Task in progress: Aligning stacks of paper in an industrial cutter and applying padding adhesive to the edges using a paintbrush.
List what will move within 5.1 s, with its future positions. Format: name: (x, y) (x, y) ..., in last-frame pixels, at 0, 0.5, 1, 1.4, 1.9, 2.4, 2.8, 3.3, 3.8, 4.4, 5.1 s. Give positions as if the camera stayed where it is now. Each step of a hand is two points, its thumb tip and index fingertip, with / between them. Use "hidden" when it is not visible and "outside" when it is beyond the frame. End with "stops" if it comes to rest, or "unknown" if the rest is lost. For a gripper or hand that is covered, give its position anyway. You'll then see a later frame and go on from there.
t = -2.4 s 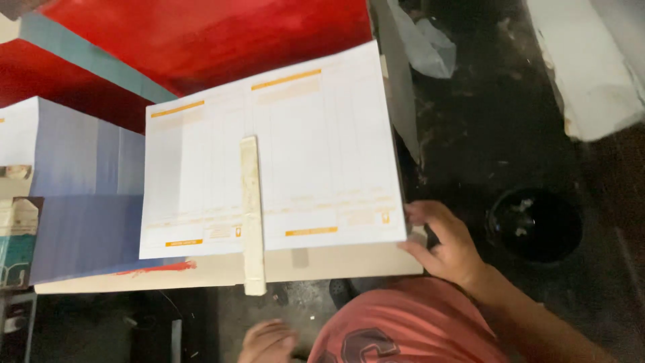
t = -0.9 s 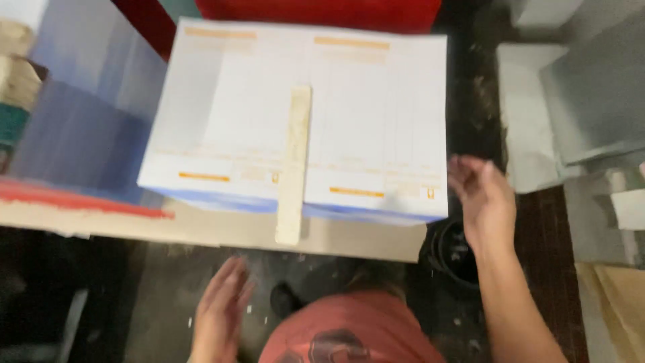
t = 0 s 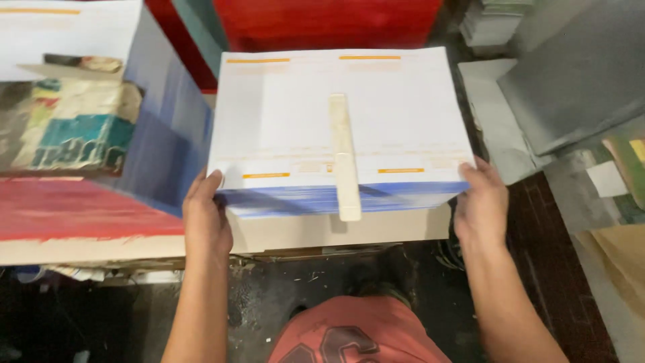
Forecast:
left hand: (215, 172)/(216, 161) (213, 178)/(210, 164) (240, 210)/(197, 161) (427, 217)/(423, 192) (449, 201)/(443, 182) (447, 192)/(442, 185) (454, 205)/(452, 185) (248, 209)/(211, 164) (242, 194)/(228, 179) (256, 190)/(226, 148) (334, 174)/(335, 168)
right hand: (465, 165)/(465, 155) (475, 171)/(471, 159) (471, 194)/(484, 170) (492, 102)/(495, 80) (424, 69)/(422, 50) (422, 70)/(420, 53) (432, 62)/(435, 39) (477, 193)/(497, 149) (470, 187)/(481, 170) (469, 182)/(480, 159) (351, 157)/(369, 131)

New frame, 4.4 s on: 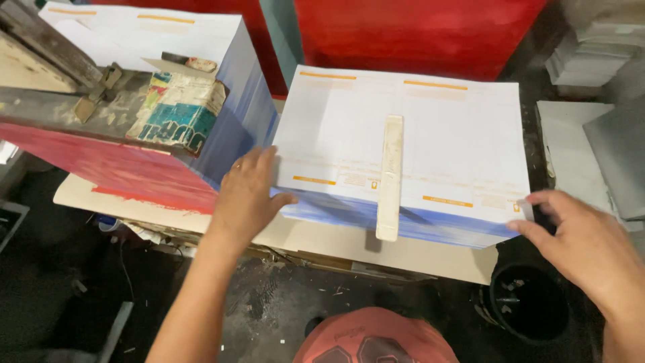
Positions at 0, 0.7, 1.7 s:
left hand: (296, 193)/(277, 151) (372, 190)/(374, 185) (394, 189)/(367, 181)
right hand: (515, 222)/(531, 201) (392, 177)/(414, 154) (515, 224)/(515, 214)

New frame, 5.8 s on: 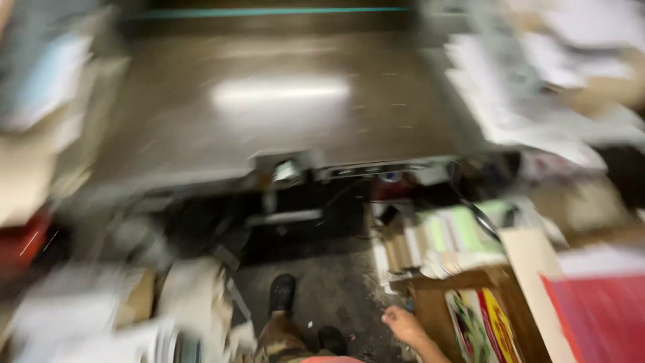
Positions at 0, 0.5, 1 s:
right hand: (383, 316)/(387, 312) (389, 357)/(396, 359) outside

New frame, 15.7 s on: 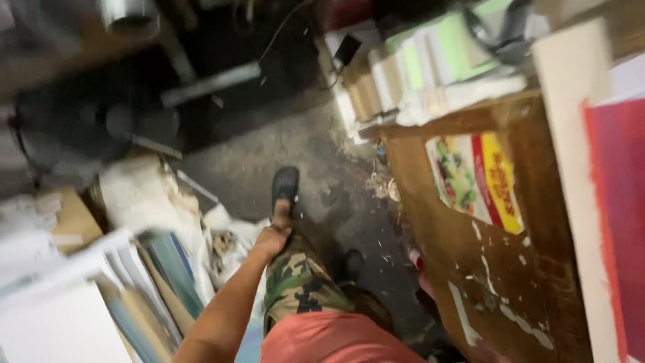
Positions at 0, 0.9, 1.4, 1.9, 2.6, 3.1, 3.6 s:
tub of red adhesive: (384, 189) (384, 189) (394, 204) (359, 278) outside hidden hidden
round cream plastic lid: hidden (403, 191) (415, 203) (388, 271) outside outside hidden
black-handled paintbrush: hidden hidden hidden (406, 251) (372, 328) hidden hidden
right hand: (470, 338)/(468, 326) (387, 206)/(415, 202) (400, 195)/(425, 198) (373, 285)/(412, 267) outside/(399, 337) outside unknown

